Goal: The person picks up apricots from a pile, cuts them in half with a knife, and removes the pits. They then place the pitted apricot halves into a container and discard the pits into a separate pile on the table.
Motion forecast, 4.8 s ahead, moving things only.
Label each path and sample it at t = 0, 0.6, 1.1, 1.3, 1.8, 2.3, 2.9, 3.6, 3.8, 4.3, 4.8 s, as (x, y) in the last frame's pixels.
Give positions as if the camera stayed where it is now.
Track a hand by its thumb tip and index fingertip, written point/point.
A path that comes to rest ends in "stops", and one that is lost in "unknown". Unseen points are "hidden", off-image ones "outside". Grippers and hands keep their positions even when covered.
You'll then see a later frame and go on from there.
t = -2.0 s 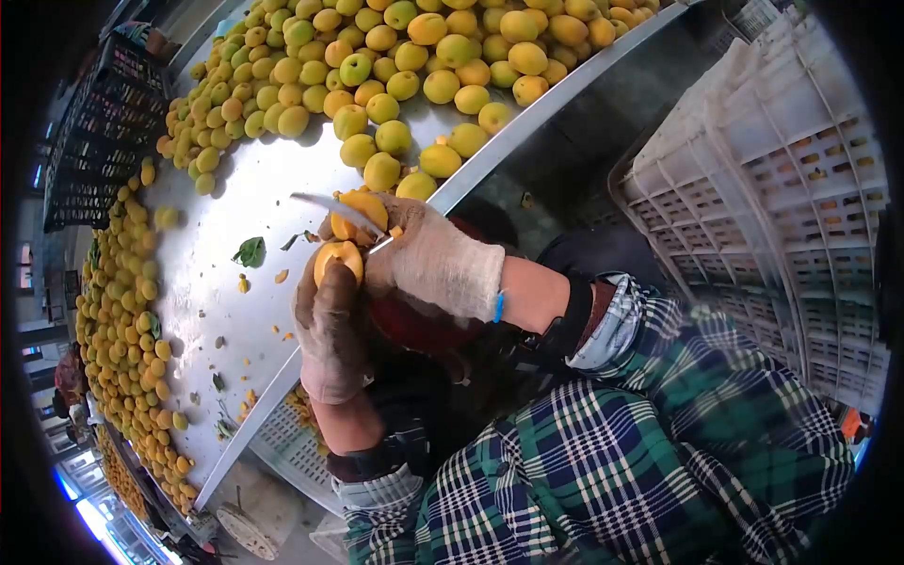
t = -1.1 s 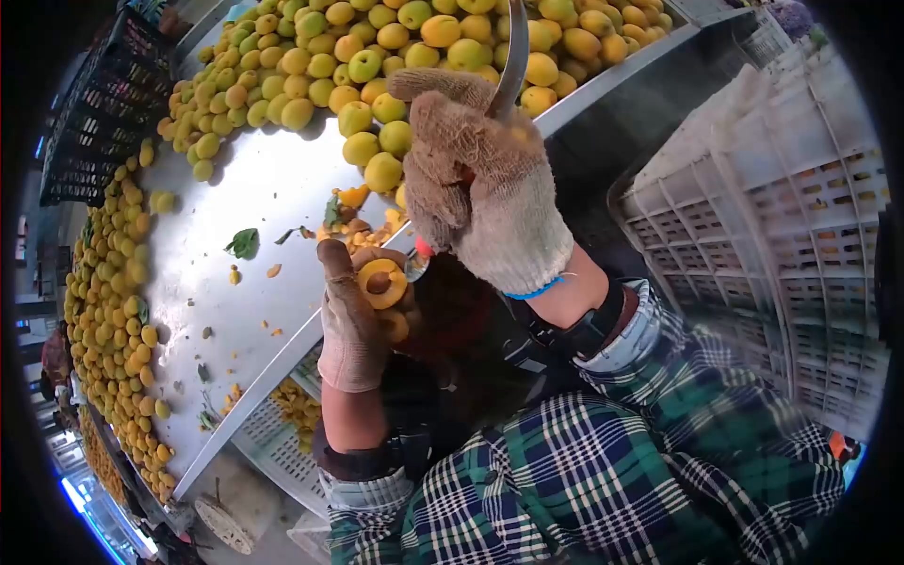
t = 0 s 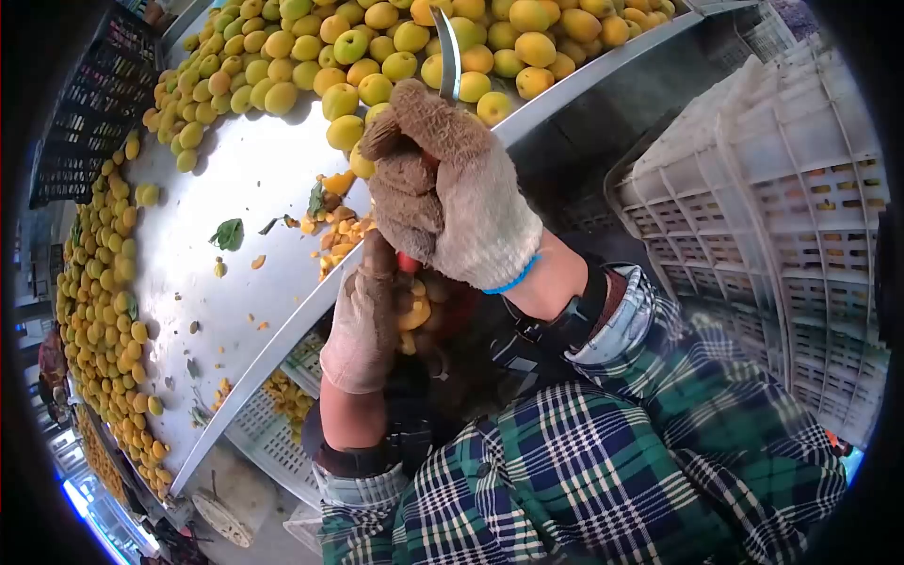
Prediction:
curved knife with red handle: (442, 113) (451, 136) (435, 130) (474, 116) (528, 85) (537, 48) (357, 159) (296, 267) (308, 277) (330, 271) (415, 155)
orange apricot half: (412, 309) (341, 264) (317, 256) (271, 296) hidden hidden hidden hidden hidden hidden hidden
orange apricot half: (407, 342) (355, 309) (347, 301) (294, 339) hidden hidden hidden hidden hidden hidden hidden
yellow-green apricot: (403, 178) (403, 178) (403, 178) (403, 178) (403, 178) (396, 185) (314, 190) (288, 277) (286, 291) (297, 290) (273, 272)
left hand: (373, 234)/(424, 270) (304, 225)/(357, 236) (310, 226)/(336, 224) (230, 267)/(273, 258) (234, 364)/(221, 351) (393, 191)/(368, 192) (307, 199)/(312, 161) (249, 264)/(296, 244) (246, 284)/(293, 261) (259, 268)/(299, 256) (236, 247)/(270, 236)
right hand: (415, 88)/(384, 147) (427, 90)/(409, 126) (373, 129)/(381, 141) (431, 83)/(432, 99) (548, 32)/(530, 42) (541, 9)/(515, 8) (358, 191)/(345, 168) (318, 292)/(291, 218) (324, 299)/(302, 231) (327, 308)/(308, 266) (381, 173)/(398, 205)

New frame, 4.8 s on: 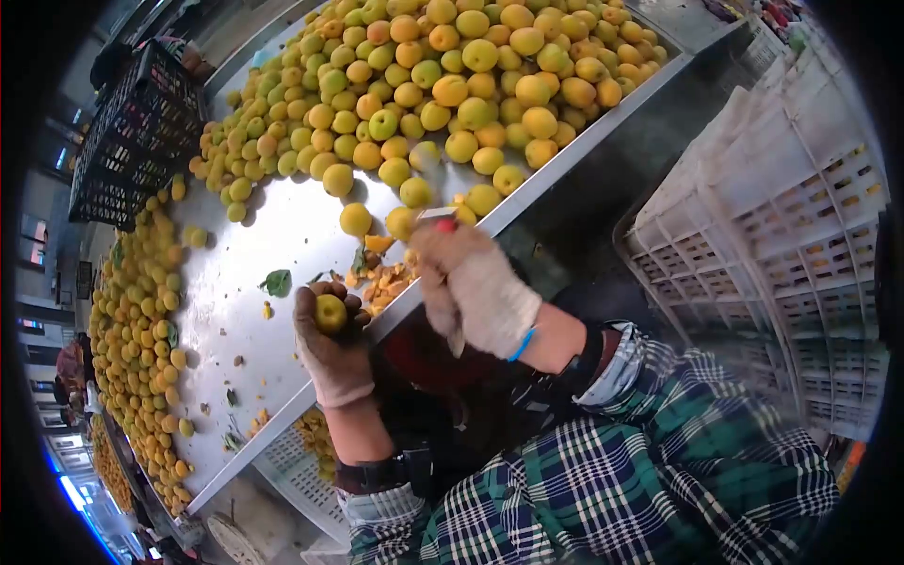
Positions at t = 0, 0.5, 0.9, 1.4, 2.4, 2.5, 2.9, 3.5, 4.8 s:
curved knife with red handle: (444, 226) (577, 99) (584, 99) (535, 113) (560, 102) (561, 103) (565, 104) (542, 109) (499, 118)
yellow-green apricot: (329, 312) (317, 296) hidden hidden hidden hidden hidden hidden hidden
handful of yellow-green apricots: hidden hidden hidden (398, 104) (430, 71) (434, 68) (449, 55) (338, 70) (368, 85)
left hand: (298, 290)/(325, 284) (305, 253)/(312, 251) (282, 173)/(283, 158) (392, 139)/(368, 114) (410, 78)/(431, 54) (410, 80)/(431, 56) (426, 93)/(425, 54) (336, 56)/(332, 69) (371, 90)/(365, 100)
right hand: (418, 239)/(432, 264) (548, 89)/(560, 106) (558, 91)/(562, 90) (510, 115)/(512, 103) (540, 96)/(536, 98) (543, 99)/(535, 97) (543, 96)/(541, 103) (525, 106)/(511, 110) (483, 119)/(470, 127)

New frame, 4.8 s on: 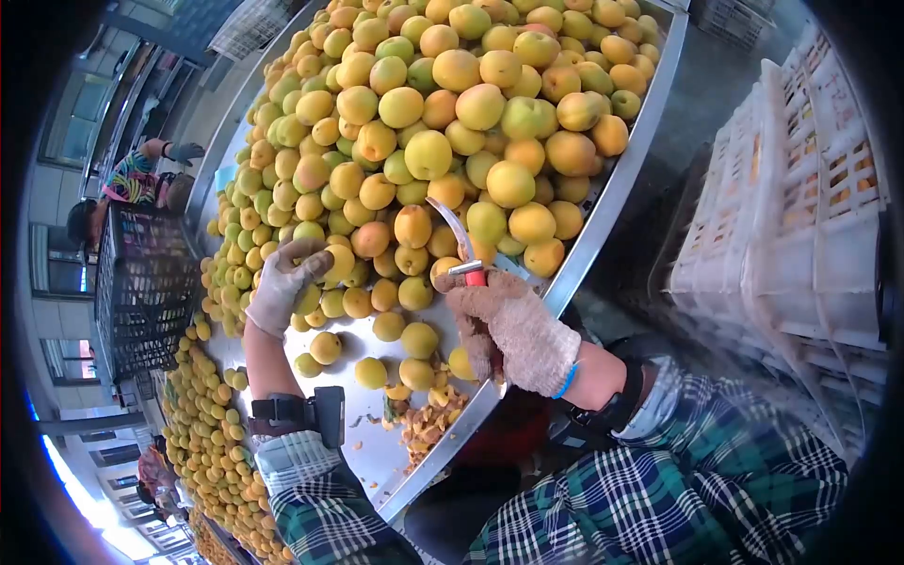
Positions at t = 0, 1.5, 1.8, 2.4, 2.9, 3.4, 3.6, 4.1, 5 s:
curved knife with red handle: (473, 273) (506, 425) (500, 441) (544, 447) outside (502, 454) (525, 306) (559, 213) (653, 180)
handful of yellow-green apricots: (316, 282) outside outside outside hidden hidden hidden hidden hidden
left hand: (325, 256)/(327, 250) outside outside outside outside (365, 480)/(371, 453) (376, 435)/(369, 408) (421, 363)/(405, 333) (501, 286)/(476, 230)
right hand: (454, 296)/(444, 290) (467, 410)/(465, 414) (454, 436)/(453, 433) (514, 440)/(500, 444) outside (477, 467)/(453, 438) (492, 305)/(508, 320) (528, 216)/(544, 236) (630, 170)/(626, 184)

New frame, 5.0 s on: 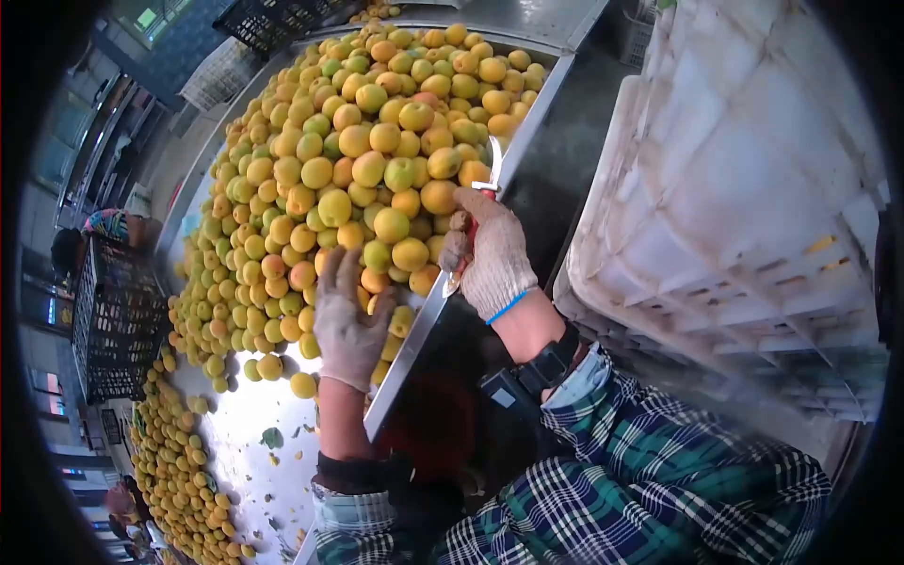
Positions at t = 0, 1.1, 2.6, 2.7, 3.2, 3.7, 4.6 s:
curved knife with red handle: (487, 195) (449, 221) (325, 438) (327, 434) (337, 432) (343, 434) (338, 462)
yellow-orange apricot with red blush: (376, 278) (357, 326) (338, 420) (336, 420) (348, 417) (348, 425) (339, 435)
left hand: (381, 293)/(354, 249) (364, 343)/(345, 309) (298, 447)/(310, 424) (296, 450)/(314, 430) (304, 438)/(323, 414) (308, 444)/(322, 430) (310, 449)/(312, 438)
right hand: (464, 190)/(464, 202) (432, 211)/(432, 218) (334, 453)/(314, 418) (334, 448)/(315, 412) (348, 442)/(326, 404) (356, 444)/(335, 412) (352, 485)/(357, 484)

